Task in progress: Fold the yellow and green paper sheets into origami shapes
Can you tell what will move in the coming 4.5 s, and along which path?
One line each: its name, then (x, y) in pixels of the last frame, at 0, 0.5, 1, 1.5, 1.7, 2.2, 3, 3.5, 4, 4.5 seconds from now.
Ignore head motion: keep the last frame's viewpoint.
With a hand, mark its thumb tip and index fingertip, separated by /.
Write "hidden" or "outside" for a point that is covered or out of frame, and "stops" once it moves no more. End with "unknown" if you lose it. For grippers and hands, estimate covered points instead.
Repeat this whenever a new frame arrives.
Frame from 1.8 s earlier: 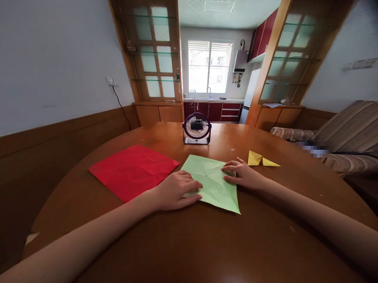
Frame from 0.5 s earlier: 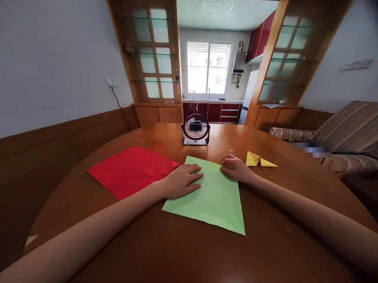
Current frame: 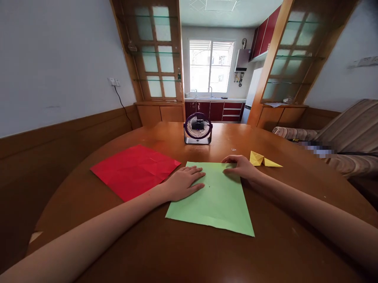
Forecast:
left hand: (205, 186)/(206, 175) (202, 184)/(203, 173) (202, 184)/(207, 175) (202, 184)/(203, 176) (201, 183)/(204, 166) (202, 186)/(205, 169) (203, 186)/(206, 172) (203, 185)/(206, 172) (203, 185)/(202, 167) (203, 185)/(192, 162)
right hand: (224, 171)/(222, 164) (226, 172)/(224, 172) (228, 176)/(221, 165) (233, 185)/(217, 181) (230, 190)/(215, 185) (226, 200)/(214, 190) (226, 202)/(213, 194) (226, 203)/(212, 195) stops

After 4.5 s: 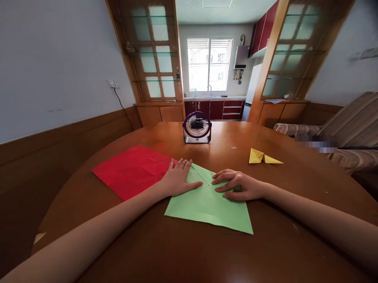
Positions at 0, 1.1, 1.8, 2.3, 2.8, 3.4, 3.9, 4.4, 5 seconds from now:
left hand: (203, 184)/(192, 161) (202, 183)/(202, 164) (202, 185)/(201, 164) (202, 185)/(198, 160) (201, 185)/(204, 166) (202, 184)/(204, 166) (202, 184)/(205, 166) (204, 181)/(206, 167) (210, 184)/(213, 171)

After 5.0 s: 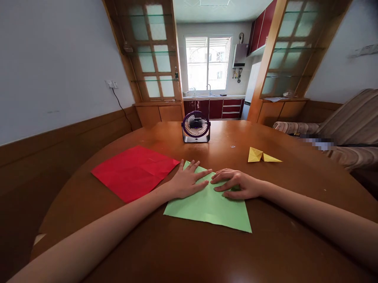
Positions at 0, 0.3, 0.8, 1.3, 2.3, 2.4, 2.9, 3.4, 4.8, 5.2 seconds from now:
left hand: (209, 183)/(212, 170) (204, 178)/(209, 170) (194, 172)/(198, 166) (189, 167)/(194, 164) (191, 163)/(192, 154) (200, 173)/(202, 160) (206, 184)/(206, 167) (206, 184)/(208, 170) (206, 184)/(208, 170) (210, 182)/(212, 171)

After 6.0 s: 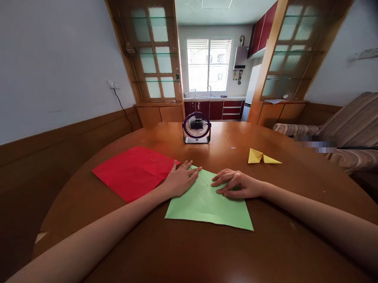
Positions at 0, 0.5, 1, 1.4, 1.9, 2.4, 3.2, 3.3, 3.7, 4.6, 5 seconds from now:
green paper sheet: (207, 197) (207, 197) (207, 197) (208, 196) (209, 191) (210, 188) (215, 179) (216, 178) (215, 176) (207, 164) (205, 165)
red paper sheet: (136, 171) (136, 171) (126, 171) stops
left hand: (198, 172)/(201, 168) (189, 166)/(192, 164) (182, 165)/(181, 158) (189, 173)/(190, 167) (189, 174)/(198, 170) (194, 178)/(196, 169) (199, 196)/(206, 178) (199, 193)/(205, 178) (200, 186)/(198, 176) (197, 176)/(188, 181) (201, 181)/(194, 184)
right hand: (225, 198)/(217, 198) (225, 197)/(217, 197) (227, 201)/(214, 192) (227, 195)/(214, 169) (226, 166)/(227, 149) (217, 183)/(215, 182) (220, 169)/(213, 164) (220, 168)/(214, 166) (229, 174)/(218, 173) (232, 174)/(223, 171) (227, 179)/(222, 177)

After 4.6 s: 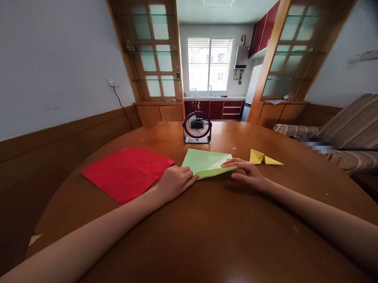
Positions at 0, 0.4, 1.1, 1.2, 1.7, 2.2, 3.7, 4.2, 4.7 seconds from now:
left hand: (198, 177)/(188, 181) (201, 182)/(194, 185) (200, 181)/(194, 181) (200, 181)/(197, 175) (196, 183)/(204, 182) (203, 192)/(211, 181) (181, 173)/(185, 179) (185, 185)/(192, 176) (195, 195)/(195, 176)
right hand: (233, 175)/(224, 172) (228, 180)/(223, 178) (226, 167)/(226, 170) (225, 167)/(226, 166) (223, 167)/(220, 169) (223, 167)/(219, 169) (224, 166)/(219, 163) (234, 158)/(226, 166) (227, 195)/(217, 181)

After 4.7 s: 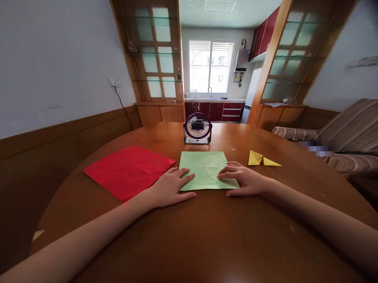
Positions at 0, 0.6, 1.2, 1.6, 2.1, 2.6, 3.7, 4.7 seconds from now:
green paper sheet: (205, 170) (201, 167) (200, 165) (201, 164) (201, 165) (204, 165) (209, 165) (212, 165)
left hand: (195, 195)/(195, 176) (196, 186)/(195, 187) (203, 181)/(195, 183) (200, 179)/(196, 174) (194, 182)/(200, 182) (197, 189)/(203, 184) (200, 181)/(198, 170) (204, 171)/(206, 167)
right hand: (227, 195)/(217, 181) (225, 179)/(224, 185) (221, 175)/(219, 177) (225, 168)/(227, 151) (224, 170)/(222, 156) (227, 167)/(224, 161) (224, 175)/(224, 174) (225, 175)/(221, 162)

